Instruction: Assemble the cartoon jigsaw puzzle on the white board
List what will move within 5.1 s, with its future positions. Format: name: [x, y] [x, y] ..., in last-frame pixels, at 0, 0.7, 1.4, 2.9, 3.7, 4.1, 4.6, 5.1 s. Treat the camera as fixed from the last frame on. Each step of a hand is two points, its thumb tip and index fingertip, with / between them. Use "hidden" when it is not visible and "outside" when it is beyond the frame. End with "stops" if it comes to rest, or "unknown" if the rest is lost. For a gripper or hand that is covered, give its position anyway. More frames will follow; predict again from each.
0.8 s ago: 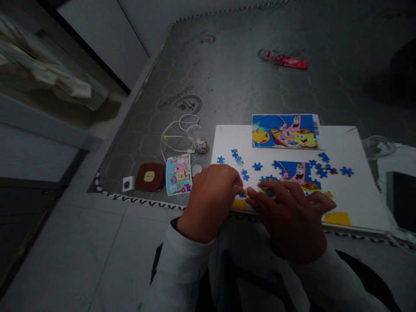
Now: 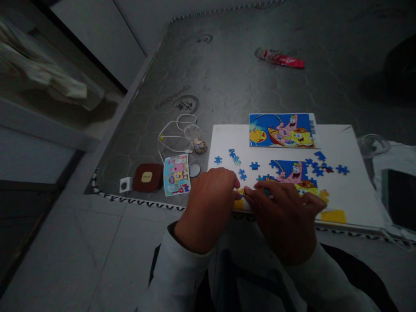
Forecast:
yellow and blue edge puzzle piece: [246, 193] [251, 191] [247, 198] [262, 196] [264, 195] [263, 195] [271, 189] [265, 180]
yellow and orange puzzle piece: [240, 192] [246, 188] [240, 187] [259, 193] [258, 191] [260, 191] [264, 189] hidden
left hand: [236, 193]/[234, 188] [243, 189]/[245, 189] [236, 188]/[237, 190] [260, 198]/[260, 202] [257, 192]/[252, 199] [258, 192]/[255, 197] [263, 189]/[261, 191] [227, 163]/[224, 166]
right hand: [252, 193]/[250, 192] [251, 190]/[254, 186] [249, 193]/[250, 196] [265, 193]/[260, 192] [269, 192]/[261, 183] [269, 193]/[262, 188] [280, 188]/[273, 184] [273, 179]/[267, 176]

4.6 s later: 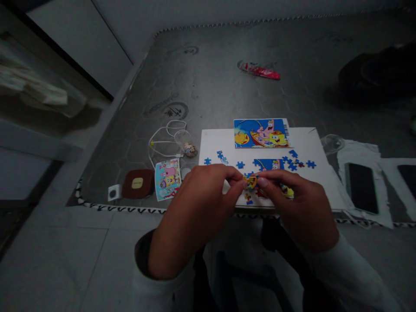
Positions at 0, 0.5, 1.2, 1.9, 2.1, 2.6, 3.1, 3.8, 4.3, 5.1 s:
yellow and blue edge puzzle piece: [252, 183] [247, 176] hidden hidden hidden [253, 180] [255, 178] stops
yellow puzzle piece with blue border: hidden hidden [232, 184] [229, 174] [230, 172] [242, 180] [245, 180] stops
left hand: [245, 183]/[244, 185] [214, 163]/[212, 166] [206, 166]/[205, 169] [225, 173]/[223, 174] [227, 173]/[226, 174] [244, 180]/[243, 185] [242, 181]/[244, 187] [245, 180]/[246, 186] stops
right hand: [259, 181]/[254, 179] [254, 174]/[249, 173] [245, 189]/[242, 184] [255, 199]/[251, 198] [255, 198]/[251, 200] [252, 190]/[259, 186] [257, 181]/[248, 170] [256, 179]/[249, 172] stops

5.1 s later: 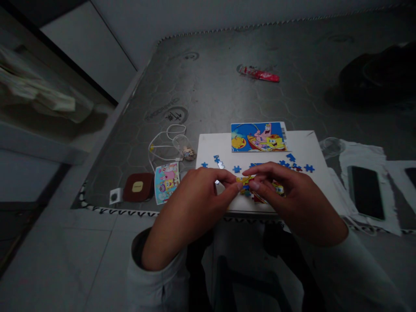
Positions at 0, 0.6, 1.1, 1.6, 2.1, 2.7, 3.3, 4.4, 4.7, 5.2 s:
yellow and blue edge puzzle piece: [250, 182] [249, 180] [249, 180] [246, 187] [241, 200] stops
yellow puzzle piece with blue border: [243, 183] [244, 181] [243, 180] [241, 187] [236, 200] [233, 204] stops
left hand: [240, 184]/[241, 190] [240, 182]/[240, 188] [242, 182]/[243, 183] [240, 190]/[240, 191] [233, 197]/[233, 202] [230, 196]/[227, 198] [229, 201]/[226, 200] [233, 202]/[230, 201] stops
right hand: [250, 182]/[243, 176] [249, 180]/[242, 172] [250, 180]/[241, 172] [246, 191]/[241, 184] [243, 194]/[241, 198] [242, 196]/[240, 198] [243, 198]/[242, 200] [244, 204]/[240, 198] [244, 204]/[241, 199] [243, 205]/[240, 201]

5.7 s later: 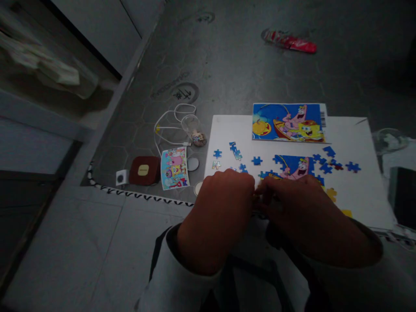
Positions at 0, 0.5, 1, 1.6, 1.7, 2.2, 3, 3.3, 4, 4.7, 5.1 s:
yellow and orange puzzle piece: hidden [244, 182] [244, 182] [244, 182] [244, 182] [262, 183] [256, 188] [242, 180] [236, 185] hidden hidden
left hand: [248, 190]/[243, 196] [224, 186]/[225, 179] [216, 179]/[215, 176] [239, 184]/[241, 175] [240, 184]/[241, 177] [257, 177]/[258, 180] [249, 181]/[250, 186] [236, 175]/[235, 177] [230, 179]/[228, 180] [243, 183]/[243, 187] [255, 179]/[255, 179]
right hand: [263, 200]/[262, 202] [262, 204]/[260, 191] [271, 194]/[275, 194] [274, 194]/[278, 194] [273, 193]/[278, 194] [272, 195]/[271, 191] [273, 194]/[269, 189] [272, 193]/[269, 187] [269, 186]/[270, 186] [265, 185]/[260, 185] [265, 187]/[263, 190]

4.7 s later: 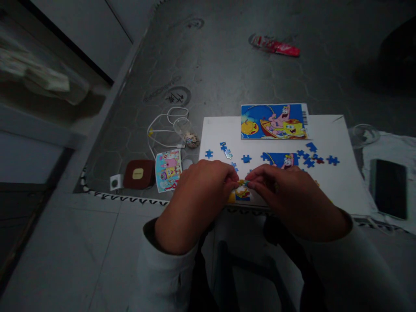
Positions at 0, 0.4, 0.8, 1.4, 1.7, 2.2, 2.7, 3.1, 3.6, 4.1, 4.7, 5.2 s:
blue and yellow puzzle piece: [246, 183] [249, 179] [248, 179] [247, 178] [248, 178] [248, 180] [248, 182] [249, 174] [248, 184] [249, 175] [250, 174] [249, 181]
yellow puzzle piece: [240, 183] [245, 180] [244, 179] hidden hidden hidden [245, 182] [245, 174] [243, 184] [244, 181] [246, 176] [244, 182]
left hand: [233, 180]/[233, 184] [243, 176]/[244, 176] [242, 181]/[241, 182] [241, 179]/[240, 181] [240, 179]/[239, 183] [239, 178]/[238, 181] [240, 174]/[246, 167] [240, 175]/[246, 172] [240, 181]/[237, 186] [246, 172]/[243, 175] [244, 177]/[242, 178] [240, 179]/[239, 183]
right hand: [254, 181]/[249, 182] [254, 183]/[253, 186] [256, 175]/[249, 178] [249, 178]/[247, 175] [250, 178]/[251, 174] [252, 190]/[256, 185] [248, 185]/[253, 184] [254, 178]/[252, 181] [255, 179]/[255, 185] [253, 181]/[254, 187] [257, 175]/[251, 180] [256, 178]/[256, 182]

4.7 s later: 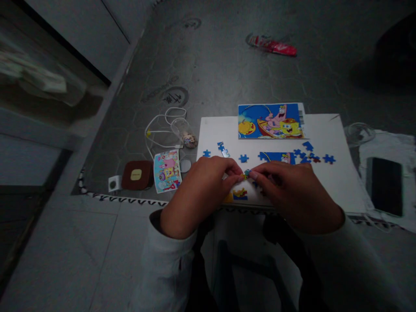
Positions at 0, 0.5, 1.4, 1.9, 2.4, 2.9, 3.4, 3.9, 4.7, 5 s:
blue and yellow puzzle piece: [248, 173] [246, 181] [243, 181] stops
left hand: [241, 177]/[240, 178] [237, 179]/[237, 183] [226, 166]/[223, 167] [197, 165]/[198, 163] [203, 167]/[205, 161] [201, 168]/[202, 163] [204, 160]/[208, 157] [208, 163]/[212, 160] [214, 162]/[215, 160] [213, 162]/[214, 160]
right hand: [254, 174]/[249, 179] [253, 178]/[253, 182] [253, 178]/[254, 184] [253, 177]/[255, 183] [253, 177]/[256, 183] [254, 177]/[256, 183] [265, 172]/[268, 179] [301, 169]/[312, 168] [314, 155]/[327, 152] [308, 154]/[320, 153]

